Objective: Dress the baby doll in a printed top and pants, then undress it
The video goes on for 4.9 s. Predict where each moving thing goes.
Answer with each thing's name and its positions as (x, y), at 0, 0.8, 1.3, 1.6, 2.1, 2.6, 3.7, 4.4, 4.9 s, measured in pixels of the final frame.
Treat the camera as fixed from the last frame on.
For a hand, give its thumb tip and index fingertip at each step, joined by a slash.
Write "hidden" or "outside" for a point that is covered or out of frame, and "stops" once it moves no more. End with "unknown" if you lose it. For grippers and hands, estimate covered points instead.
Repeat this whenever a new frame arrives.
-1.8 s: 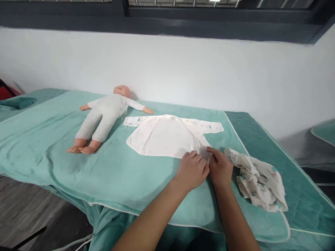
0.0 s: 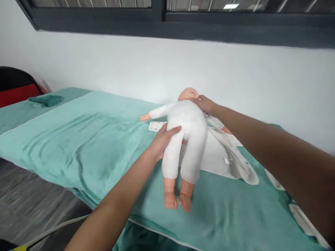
baby doll with white cloth body: (186, 125) (206, 139) (209, 141) (214, 144) (219, 149) (220, 151) (214, 153) (220, 145) (214, 140)
white printed baby top: (217, 152) (217, 152) (217, 152) (187, 149) (188, 149) (187, 151) (188, 146) (188, 145) (188, 139)
right hand: (189, 98)/(193, 99) (194, 111)/(193, 109) (178, 123)/(180, 122) (185, 123)/(185, 121) (185, 129)/(190, 129) (188, 126)/(191, 127) (186, 125)/(189, 126) (226, 119)/(224, 117) (225, 127)/(226, 125)

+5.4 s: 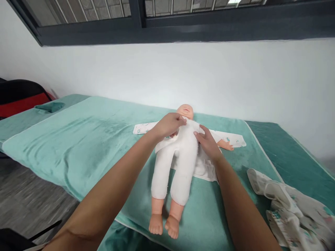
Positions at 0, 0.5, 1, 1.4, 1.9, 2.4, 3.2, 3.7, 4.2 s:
white printed baby top: (170, 140) (169, 136) (167, 139) (168, 140) (168, 140) (183, 146) (207, 157) stops
left hand: (188, 122)/(184, 126) (158, 155)/(159, 148) (155, 160)/(158, 161) (142, 142)/(143, 136) (138, 131)/(137, 123) (157, 146)/(159, 137) (175, 151)/(179, 138) (171, 169)/(175, 156) (166, 176)/(173, 169)

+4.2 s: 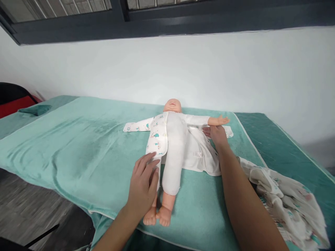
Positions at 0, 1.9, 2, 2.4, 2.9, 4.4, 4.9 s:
baby doll with white cloth body: (169, 138) (163, 131) (163, 130) (163, 132) (169, 137) (167, 140) (170, 139)
white printed baby top: (198, 150) hidden (205, 145) (206, 144) (180, 131) (168, 133) (169, 134)
left hand: (155, 169)/(161, 162) (187, 122)/(189, 118) (186, 121)/(189, 118) (188, 123)/(191, 116) (175, 111)/(179, 111) (148, 131)/(151, 134) (142, 133)/(146, 126)

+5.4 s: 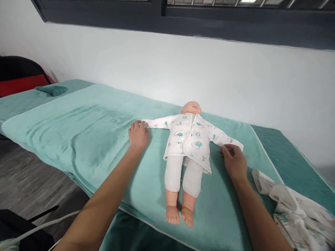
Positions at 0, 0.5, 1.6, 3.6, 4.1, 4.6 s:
white printed baby top: (189, 137) (190, 133) (192, 130) (194, 135) (175, 167) (175, 167)
white printed baby pants: (296, 213) (296, 213) (296, 213) (294, 207) (214, 185) (199, 166)
left hand: (146, 128)/(146, 122) (178, 128)/(177, 123) (171, 132)/(172, 132) (170, 142)/(164, 153) (213, 187)/(213, 154) (221, 118)/(208, 97)
right hand: (221, 145)/(223, 145) (207, 132)/(208, 135) (192, 155)/(196, 143) (287, 215)/(288, 217) (241, 161)/(222, 150) (215, 192)/(204, 165)

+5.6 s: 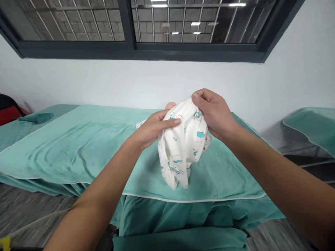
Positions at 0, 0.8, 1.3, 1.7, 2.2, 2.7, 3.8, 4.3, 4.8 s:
baby doll with white cloth body: (171, 106) (171, 106) (171, 106) (171, 106) (171, 106) (171, 106) (171, 106) (171, 122) (171, 119)
white printed baby pants: (182, 139) (173, 144) (173, 152) (169, 144) (172, 149) (174, 172) (177, 156) (178, 147) (176, 144)
left hand: (183, 120)/(181, 120) (173, 120)/(170, 125) (181, 143)/(183, 140) (172, 128)/(173, 126) (168, 129)/(172, 126) (178, 154)/(177, 157) (183, 146)/(184, 141) (181, 135)/(181, 132) (175, 132)/(176, 131)
right hand: (190, 91)/(193, 101) (187, 105)/(183, 117) (180, 117)/(178, 121) (172, 138)/(169, 139) (180, 133)/(173, 133) (182, 162)/(181, 162) (190, 139)/(186, 140) (192, 137)/(188, 137) unknown

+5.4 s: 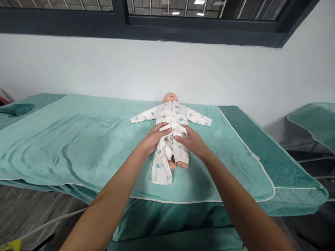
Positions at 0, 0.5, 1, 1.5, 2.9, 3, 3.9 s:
white printed baby pants: (170, 150) (167, 151) (168, 153) (170, 153) (176, 162) (178, 164) (173, 171)
left hand: (174, 129)/(171, 127) (173, 129)/(170, 133) (172, 123)/(166, 129) (171, 120)/(167, 130) (168, 147)/(167, 148) (167, 151)/(167, 151) (160, 161)/(156, 167)
right hand: (174, 136)/(174, 129) (174, 135)/(177, 137) (165, 137)/(169, 141) (169, 136)/(169, 135) (167, 147)/(170, 146) (166, 150)/(171, 148) (170, 161)/(169, 156)

